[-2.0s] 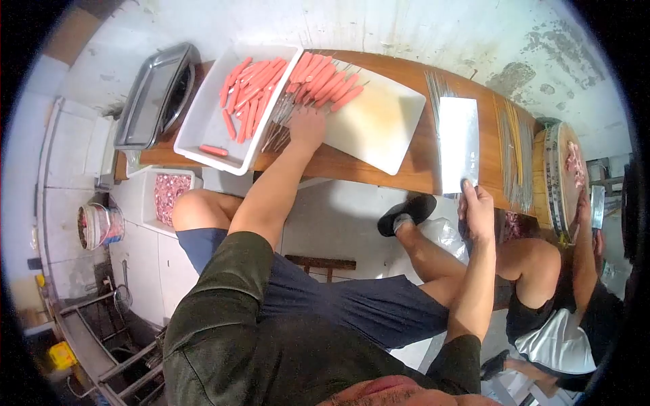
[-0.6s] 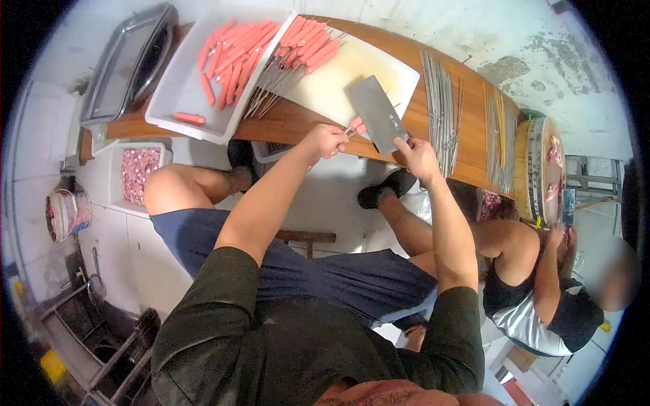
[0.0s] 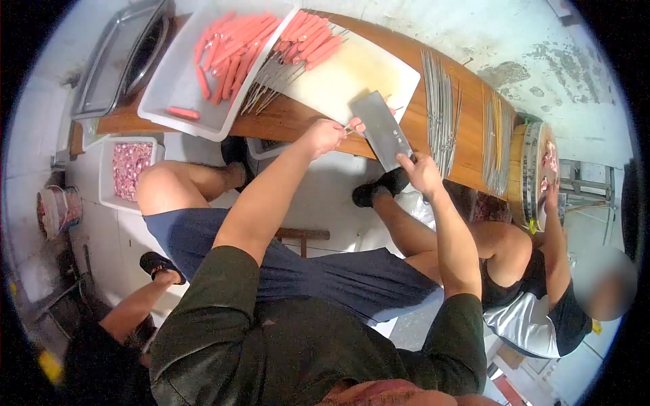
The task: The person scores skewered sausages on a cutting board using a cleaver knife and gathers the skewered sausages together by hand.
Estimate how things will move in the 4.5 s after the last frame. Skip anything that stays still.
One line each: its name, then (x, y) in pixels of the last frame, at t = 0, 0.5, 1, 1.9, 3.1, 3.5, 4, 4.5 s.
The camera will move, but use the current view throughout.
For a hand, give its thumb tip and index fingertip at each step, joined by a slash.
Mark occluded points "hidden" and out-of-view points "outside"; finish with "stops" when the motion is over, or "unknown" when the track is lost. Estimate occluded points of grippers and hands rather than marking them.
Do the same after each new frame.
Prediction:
steel cleaver knife: (384, 132) (390, 131) (395, 123) (407, 121) (403, 99) (406, 105) (437, 120) (444, 132)
pair of skewered sausages: (361, 124) (361, 121) (364, 119) (370, 115) (373, 113) (372, 114) (373, 113) (366, 101)
right hand: (400, 155)/(407, 159) (408, 155)/(415, 162) (415, 147)/(419, 157) (425, 143)/(430, 156) (421, 118)/(430, 131) (424, 124)/(433, 134) (446, 146)/(447, 164) (450, 161)/(449, 175)

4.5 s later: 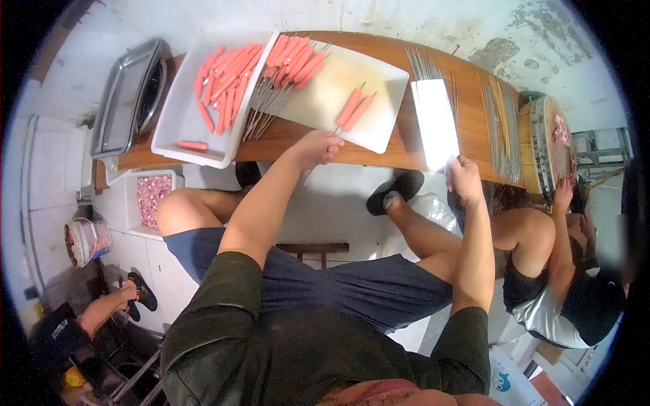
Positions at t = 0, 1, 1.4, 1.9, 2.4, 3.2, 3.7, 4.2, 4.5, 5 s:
steel cleaver knife: (436, 126) (430, 124) (427, 125) (424, 126) (376, 120) (365, 114) (371, 105) (373, 104) (384, 123) (387, 119)
pair of skewered sausages: (354, 110) (353, 110) (354, 110) (358, 113) (353, 125) stops
right hand: (446, 154)/(449, 169) (440, 152)/(445, 170) (440, 153)/(444, 171) (437, 153)/(439, 170) (399, 143)/(408, 155) (386, 134)/(397, 144) (392, 125)/(403, 133) (393, 124)/(404, 131) (404, 141)/(415, 149) (409, 135)/(421, 143)

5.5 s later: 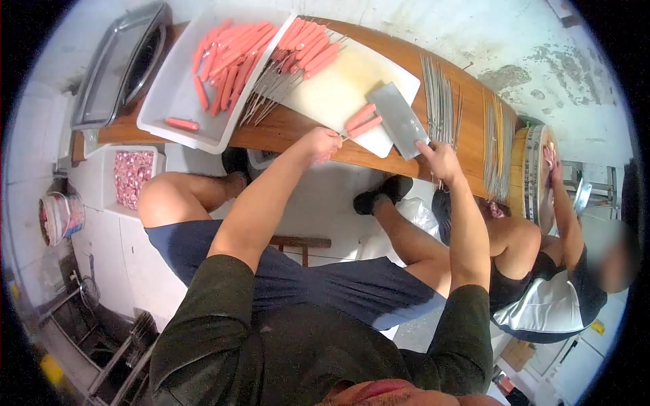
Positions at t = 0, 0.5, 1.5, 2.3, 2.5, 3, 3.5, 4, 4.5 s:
steel cleaver knife: (399, 122) (402, 120) (463, 139) (464, 140) (460, 139) (421, 138) (380, 124) (379, 141) (386, 136)
pair of skewered sausages: (364, 121) (365, 119) (352, 69) stops
pair of skewered sausages: hidden hidden (325, 57) (341, 65) (373, 111) (369, 122) (357, 132) stops
left hand: (343, 141)/(339, 147) (342, 140)/(340, 146) (316, 83)/(307, 79) (323, 96)/(320, 98) (345, 134)/(346, 140) (350, 143)/(347, 151) (345, 149)/(344, 154) stops
right hand: (419, 144)/(426, 152) (419, 140)/(429, 151) (464, 173)/(460, 187) (465, 174)/(460, 188) (463, 173)/(458, 187) (432, 167)/(433, 183) (398, 152)/(402, 163) (397, 165)/(406, 174) (404, 158)/(413, 169)

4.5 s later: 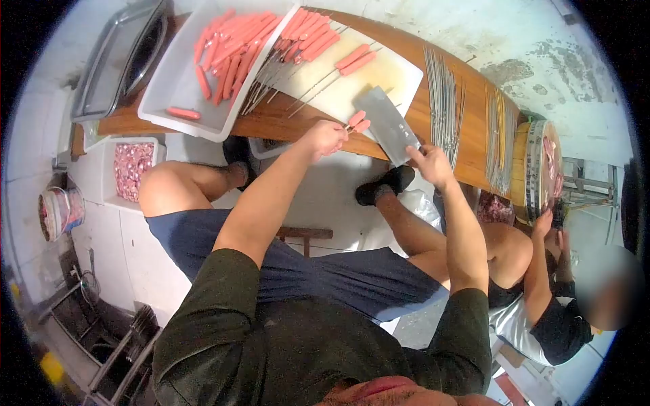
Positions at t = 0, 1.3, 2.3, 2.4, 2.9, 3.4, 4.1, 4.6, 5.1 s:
steel cleaver knife: (389, 126) (404, 121) (426, 112) (424, 112) (378, 109) (377, 105) (388, 118) (391, 118) (399, 120)
pair of skewered sausages: (360, 122) (367, 115) (372, 111) (373, 116) (359, 120) (360, 121) (361, 119) (362, 118) (365, 116)
left hand: (346, 135)/(345, 141) (345, 133)/(343, 138) (338, 133)/(334, 131) (349, 139)/(348, 140) stops
right hand: (407, 148)/(416, 159) (423, 141)/(430, 155) (437, 140)/(438, 156) (434, 141)/(436, 156) (398, 135)/(404, 148) (398, 131)/(404, 145) (405, 142)/(412, 151) (409, 143)/(416, 151) (417, 142)/(422, 152)

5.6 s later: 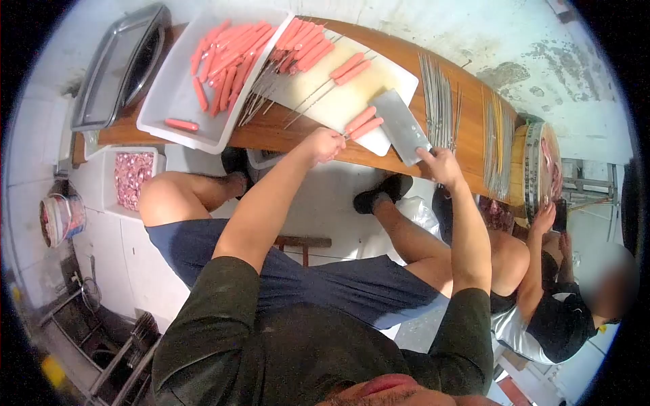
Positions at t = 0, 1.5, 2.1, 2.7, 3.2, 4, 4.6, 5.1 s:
steel cleaver knife: (401, 128) (444, 132) (446, 135) (444, 134) (424, 137) (379, 124) (373, 122) (373, 124)
pair of skewered sausages: (364, 123) (327, 65) stops
pair of skewered sausages: hidden (311, 55) (313, 51) (368, 102) (366, 122) (357, 130) stops
left hand: (343, 140)/(343, 147) (295, 79)/(288, 81) (290, 83)/(285, 81) (344, 124)/(345, 129) (343, 141)/(343, 149) (346, 145)/(344, 151) stops
right hand: (420, 150)/(428, 162) (450, 161)/(448, 177) (453, 163)/(450, 178) (451, 163)/(449, 178) (434, 163)/(436, 181) (396, 151)/(402, 165) stops

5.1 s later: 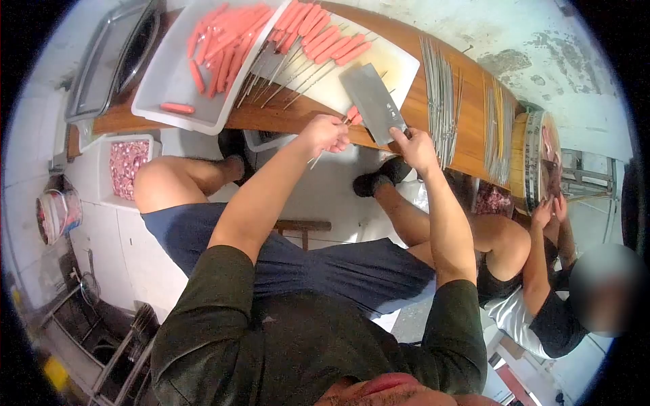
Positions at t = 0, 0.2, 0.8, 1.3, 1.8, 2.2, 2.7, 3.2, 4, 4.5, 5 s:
steel cleaver knife: (375, 105) (374, 106) (381, 103) (383, 97) (387, 96) (391, 87) (404, 87) (409, 104) (383, 104) (376, 96) (388, 101)
pair of skewered sausages: (355, 114) (355, 114) (357, 110) (357, 107) (359, 105) (361, 102) (366, 100) (365, 100) (360, 108) stops
right hand: (393, 131)/(402, 143) (392, 132)/(401, 142) (399, 128)/(406, 136) (402, 125)/(411, 130) (405, 120)/(414, 128) (408, 112)/(418, 122) (419, 112)/(425, 125) (426, 129)/(433, 143) (402, 130)/(409, 145) (396, 122)/(404, 137) (406, 125)/(411, 137)

